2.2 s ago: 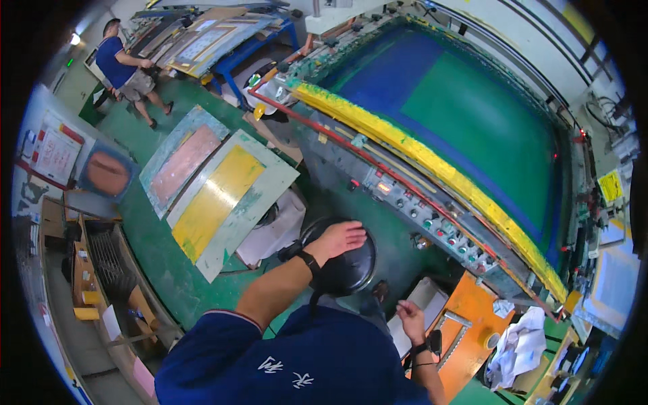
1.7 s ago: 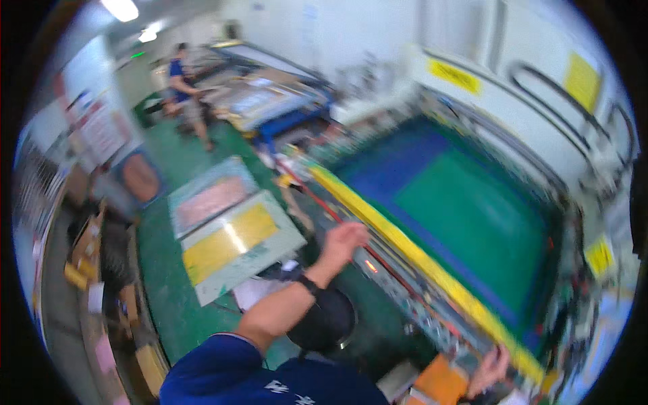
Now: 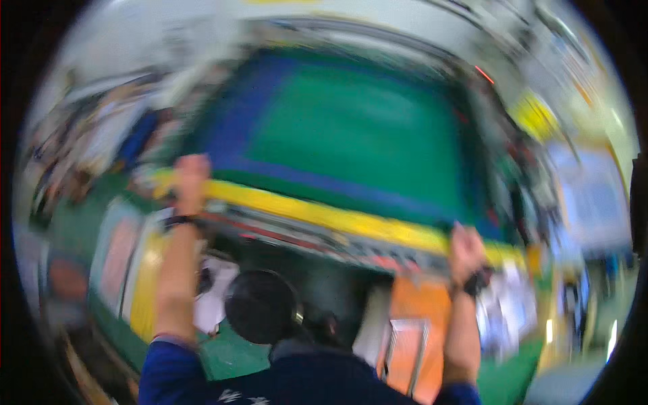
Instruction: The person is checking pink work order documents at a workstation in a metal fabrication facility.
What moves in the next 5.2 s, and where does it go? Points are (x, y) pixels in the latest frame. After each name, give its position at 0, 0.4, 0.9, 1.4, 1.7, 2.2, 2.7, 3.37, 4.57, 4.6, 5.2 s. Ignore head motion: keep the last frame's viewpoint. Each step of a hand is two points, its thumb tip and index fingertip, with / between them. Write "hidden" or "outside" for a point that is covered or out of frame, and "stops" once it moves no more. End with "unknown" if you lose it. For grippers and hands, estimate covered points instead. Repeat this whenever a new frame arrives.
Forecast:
left hand: (200, 167)/(202, 164) (181, 151)/(179, 156) (183, 149)/(180, 154) (182, 148)/(181, 151) (315, 289)/(316, 266) (370, 384)/(373, 361) (375, 385)/(371, 360) (362, 372)/(366, 350) (343, 341)/(337, 340) (343, 340)/(336, 339) (336, 355)/(332, 349)
right hand: (458, 233)/(456, 241) (457, 225)/(460, 234) (486, 288)/(463, 275) (440, 330)/(442, 325) (354, 335)/(356, 322) (314, 350)/(316, 338) (312, 349)/(315, 340) (346, 313)/(351, 309) (338, 283)/(342, 278) (338, 283)/(342, 277) (330, 290)/(332, 284)

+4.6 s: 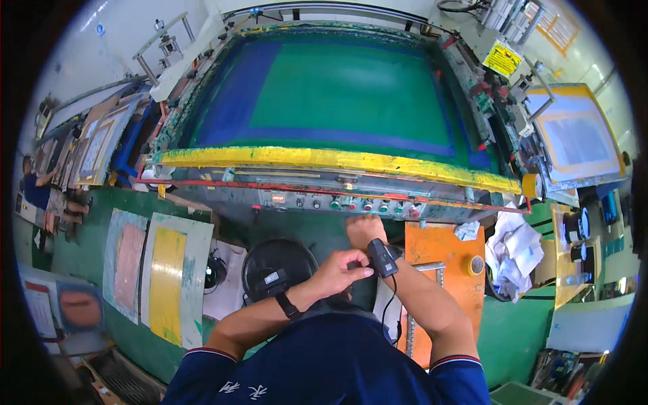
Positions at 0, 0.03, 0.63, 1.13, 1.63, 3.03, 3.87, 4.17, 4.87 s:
left hand: (370, 272)/(364, 273) (370, 272)/(363, 272) (366, 288)/(361, 284) (352, 289)/(348, 282) (374, 297)/(372, 283) (271, 340)/(269, 334) outside unknown
right hand: (353, 229)/(357, 224) (354, 229)/(357, 224) (348, 234)/(349, 229) (322, 240)/(319, 233) (395, 185)/(369, 185) (191, 352)/(190, 349) (145, 360)/(143, 359) (104, 327)/(100, 328) (72, 326)/(71, 324)

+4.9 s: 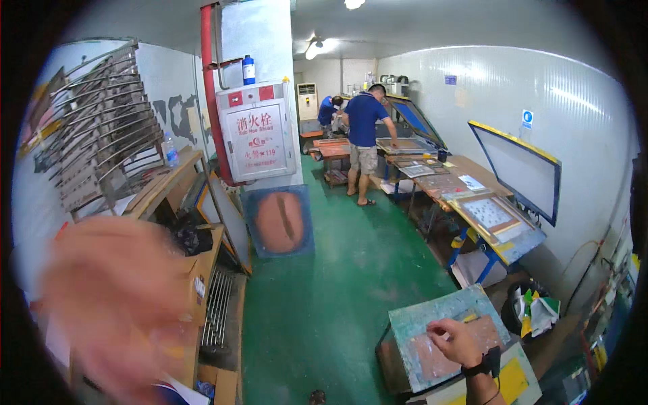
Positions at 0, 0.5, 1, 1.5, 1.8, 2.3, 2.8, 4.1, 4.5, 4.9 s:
right hand: (442, 336)/(442, 330) (390, 256)/(389, 246) (353, 198)/(352, 192) (354, 177)/(356, 175) (365, 163)/(366, 156) (378, 148)/(378, 147) (362, 156)/(361, 155) (326, 135)/(325, 137) (320, 132)/(319, 133) (311, 128)/(310, 129)

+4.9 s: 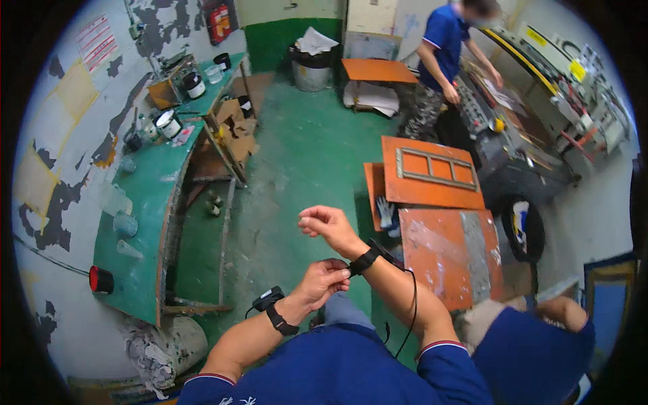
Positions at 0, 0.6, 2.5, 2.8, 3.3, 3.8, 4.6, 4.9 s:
left hand: (345, 272)/(346, 268) (335, 153)/(334, 138) (358, 95)/(370, 92) (345, 113)/(356, 108) (350, 117)/(354, 117) (346, 121)/(350, 119) (332, 140)/(346, 135) (332, 139)/(348, 133)
right hand: (307, 219)/(303, 217) (324, 102)/(315, 103) (338, 52)/(325, 57) (316, 88)/(319, 85) (327, 85)/(329, 87) (351, 98)/(345, 99) (323, 127)/(317, 129) (331, 126)/(321, 129)

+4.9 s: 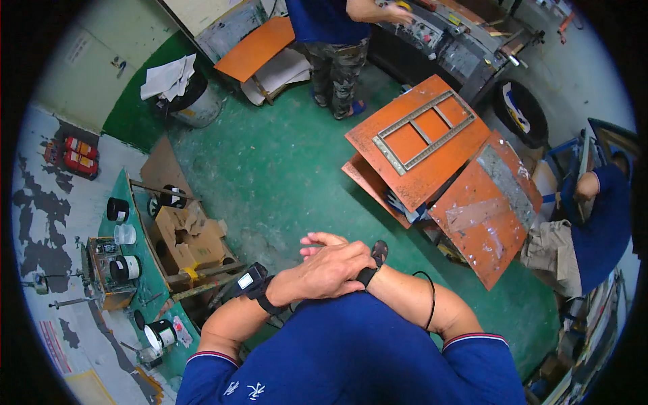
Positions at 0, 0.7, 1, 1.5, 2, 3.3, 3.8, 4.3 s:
left hand: (360, 288)/(372, 266) (368, 272)/(368, 268) (364, 284)/(362, 278) (374, 259)/(373, 253) (398, 262)/(398, 229) (382, 254)/(380, 244) (387, 251)/(387, 246) (387, 248)/(387, 243)
right hand: (312, 228)/(303, 238) (333, 213)/(318, 224) (328, 248)/(315, 246) (340, 184)/(323, 189) (487, 151)/(452, 119) (387, 138)/(351, 143) (397, 136)/(360, 139) (399, 132)/(362, 134)

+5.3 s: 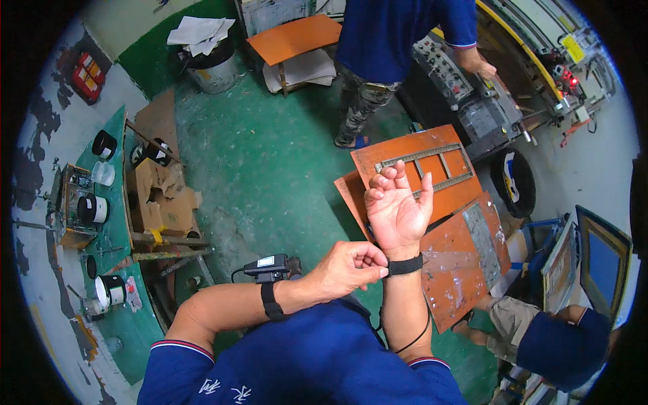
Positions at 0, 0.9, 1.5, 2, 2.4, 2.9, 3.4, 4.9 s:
left hand: (385, 272)/(384, 266) (339, 265)/(337, 268) (330, 304)/(339, 299) (321, 307)/(330, 305) (329, 280)/(336, 278) (345, 268)/(343, 266) (360, 274)/(362, 260) (347, 279)/(349, 279)
right hand: (430, 175)/(402, 166) (325, 210)/(313, 221) (309, 238)/(295, 248) (283, 280)/(278, 267) (276, 279)/(275, 281) (285, 269)/(279, 259) (332, 230)/(338, 220) (339, 238)/(343, 235)

